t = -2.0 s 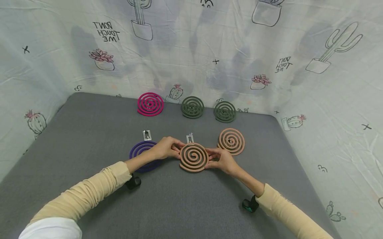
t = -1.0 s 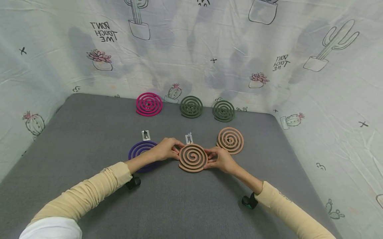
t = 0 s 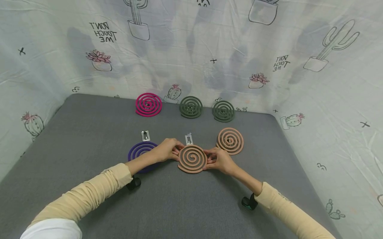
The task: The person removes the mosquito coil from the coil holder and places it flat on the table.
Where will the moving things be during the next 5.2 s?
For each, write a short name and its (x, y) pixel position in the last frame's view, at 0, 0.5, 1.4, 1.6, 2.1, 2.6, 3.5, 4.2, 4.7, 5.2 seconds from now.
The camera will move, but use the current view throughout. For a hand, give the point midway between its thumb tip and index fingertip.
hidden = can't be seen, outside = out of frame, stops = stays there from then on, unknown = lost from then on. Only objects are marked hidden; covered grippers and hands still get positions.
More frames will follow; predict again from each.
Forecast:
right hand: (202, 161) (201, 162) (202, 162) (202, 162) (202, 162) (202, 163) (207, 158) (241, 144) stops

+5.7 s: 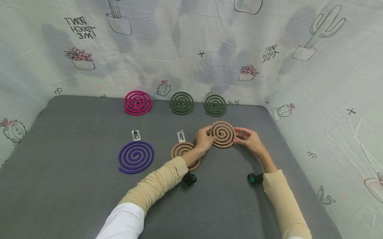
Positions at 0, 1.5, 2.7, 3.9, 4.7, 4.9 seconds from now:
tan mosquito coil: (223, 134) (223, 132) (224, 132) (226, 140) (226, 144) (227, 145)
left hand: (213, 132) (211, 131) (213, 132) (214, 139) (214, 144) (215, 145)
right hand: (233, 136) (233, 133) (234, 134) (236, 142) (237, 146) (237, 147)

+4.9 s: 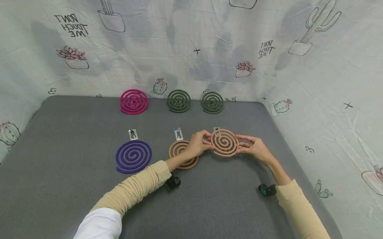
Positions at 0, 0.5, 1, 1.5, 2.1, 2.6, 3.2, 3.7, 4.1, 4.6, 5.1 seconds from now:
tan mosquito coil: (224, 143) (225, 145) (224, 148) (223, 150) stops
left hand: (212, 143) (213, 146) (212, 148) (211, 149) (212, 148) (212, 149) (212, 150) (211, 149) (209, 138) (205, 114) (204, 109)
right hand: (235, 144) (235, 148) (234, 151) (234, 152) (233, 152) (233, 153) (233, 154) (233, 154) (234, 149) (238, 127) (231, 115)

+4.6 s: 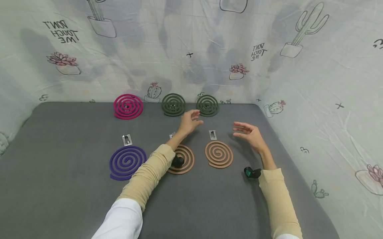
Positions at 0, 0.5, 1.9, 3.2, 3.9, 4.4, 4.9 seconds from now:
dark green mosquito coil: (207, 106) (207, 106) (208, 105) (207, 107) (209, 110) (209, 113) (210, 116)
right hand: (233, 130) (226, 117) (216, 109) (217, 110) (220, 112) (219, 114) (220, 117)

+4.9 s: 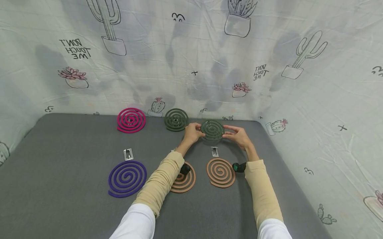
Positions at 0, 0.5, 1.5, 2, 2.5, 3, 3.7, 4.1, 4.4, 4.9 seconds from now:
left hand: (201, 130) (203, 132) (202, 134) (201, 135) (201, 135) (200, 134) (178, 118) (167, 119) (164, 120) (164, 121)
right hand: (222, 132) (222, 134) (221, 136) (220, 138) (219, 138) (220, 136) (211, 125) (197, 123) (189, 122) (185, 121)

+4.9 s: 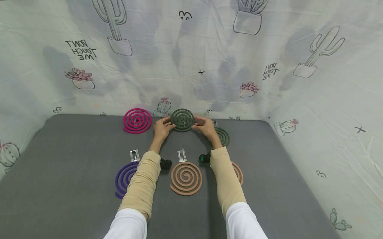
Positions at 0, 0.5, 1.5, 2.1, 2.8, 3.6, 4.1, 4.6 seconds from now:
dark green mosquito coil: (183, 120) (183, 120) (183, 124) (184, 125) (183, 128) (183, 133) (183, 134) (181, 137)
left hand: (170, 121) (170, 121) (170, 123) (171, 126) (171, 126) (171, 132) (170, 133) (168, 135)
right hand: (191, 122) (191, 121) (192, 123) (192, 127) (192, 129) (193, 134) (191, 136) (190, 137)

